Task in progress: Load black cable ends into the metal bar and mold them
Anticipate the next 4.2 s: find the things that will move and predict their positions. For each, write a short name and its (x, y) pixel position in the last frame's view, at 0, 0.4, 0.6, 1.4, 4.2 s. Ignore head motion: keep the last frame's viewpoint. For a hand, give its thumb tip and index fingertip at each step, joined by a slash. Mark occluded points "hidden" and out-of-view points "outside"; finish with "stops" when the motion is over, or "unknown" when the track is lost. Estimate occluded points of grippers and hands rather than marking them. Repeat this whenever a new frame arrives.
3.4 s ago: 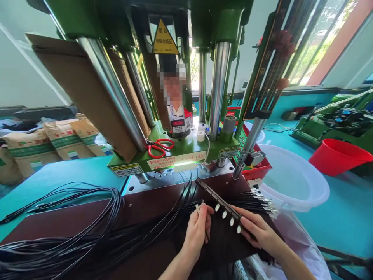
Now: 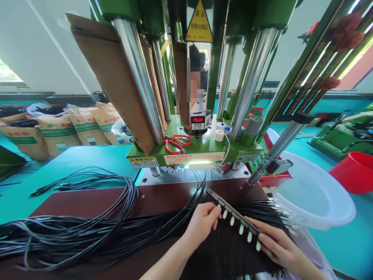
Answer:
slotted metal bar: hidden (240, 204) (227, 199) (211, 201) (211, 201)
bunch of black cables: (233, 245) (238, 228) (229, 223) (213, 221) (213, 221)
bunch of black cables: (197, 192) (197, 192) (197, 192) (199, 185) (199, 168)
left hand: (220, 207)/(221, 218) (212, 243)/(217, 240) (206, 245)/(212, 243) (201, 165)/(205, 165) (207, 163)/(207, 162)

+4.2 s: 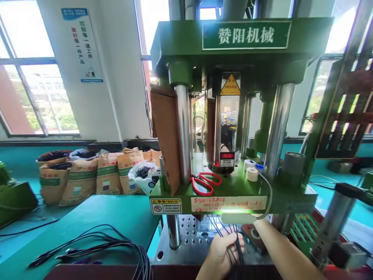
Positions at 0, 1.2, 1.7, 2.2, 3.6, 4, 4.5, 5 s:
bunch of black cables: (232, 245) outside (114, 275) (103, 243) stops
left hand: (237, 234)/(237, 232) outside unknown

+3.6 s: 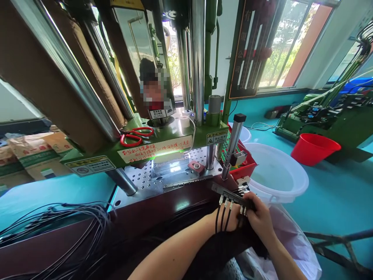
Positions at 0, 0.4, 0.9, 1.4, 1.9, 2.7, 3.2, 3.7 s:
slotted metal bar: (232, 196) (205, 188) (191, 186) (187, 188) (171, 183) (172, 161) hidden hidden
bunch of black cables: (225, 222) (206, 212) (198, 210) (195, 210) (182, 201) (184, 179) stops
left hand: (243, 220)/(242, 218) (212, 200)/(214, 207) (207, 198)/(211, 206) (204, 197)/(209, 204) (190, 187)/(196, 191) (188, 194)/(190, 183) (176, 162)/(178, 165) (171, 167)/(173, 167)
right hand: (250, 212)/(242, 202) (230, 199)/(218, 193) (221, 190)/(209, 188) (220, 189)/(207, 187) (207, 177)/(194, 180) (183, 152)/(183, 151) unknown

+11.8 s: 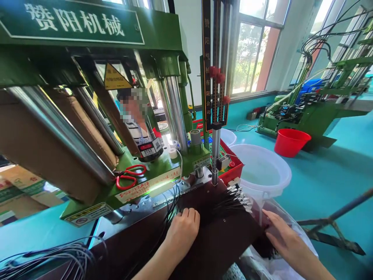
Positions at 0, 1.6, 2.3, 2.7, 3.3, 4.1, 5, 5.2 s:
slotted metal bar: hidden hidden hidden hidden hidden (206, 199) (213, 197) (212, 197)
bunch of black cables: hidden (222, 212) (209, 213) (211, 217) (210, 227) (204, 225) (210, 225) (211, 225)
right hand: (267, 231)/(261, 211) (214, 214)/(208, 227) (219, 190)/(214, 178) (228, 176)/(219, 171) (199, 197)/(189, 210) (221, 210)/(213, 207) (222, 210)/(217, 202) (222, 210)/(217, 202)

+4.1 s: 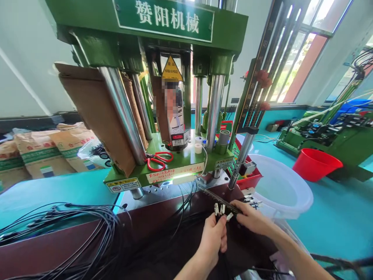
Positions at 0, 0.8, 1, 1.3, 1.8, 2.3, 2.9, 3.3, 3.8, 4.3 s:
slotted metal bar: (222, 201) (230, 201) (230, 200) (233, 202) (227, 203) (228, 204) (225, 204) (223, 204) stops
bunch of black cables: (221, 226) (226, 227) (227, 228) (227, 230) (226, 229) (224, 231) (222, 233) (220, 232) (220, 233) (219, 235)
right hand: (237, 216)/(228, 211) (240, 216)/(233, 207) (240, 217)/(233, 207) (242, 215)/(235, 207) (238, 218)/(230, 208) stops

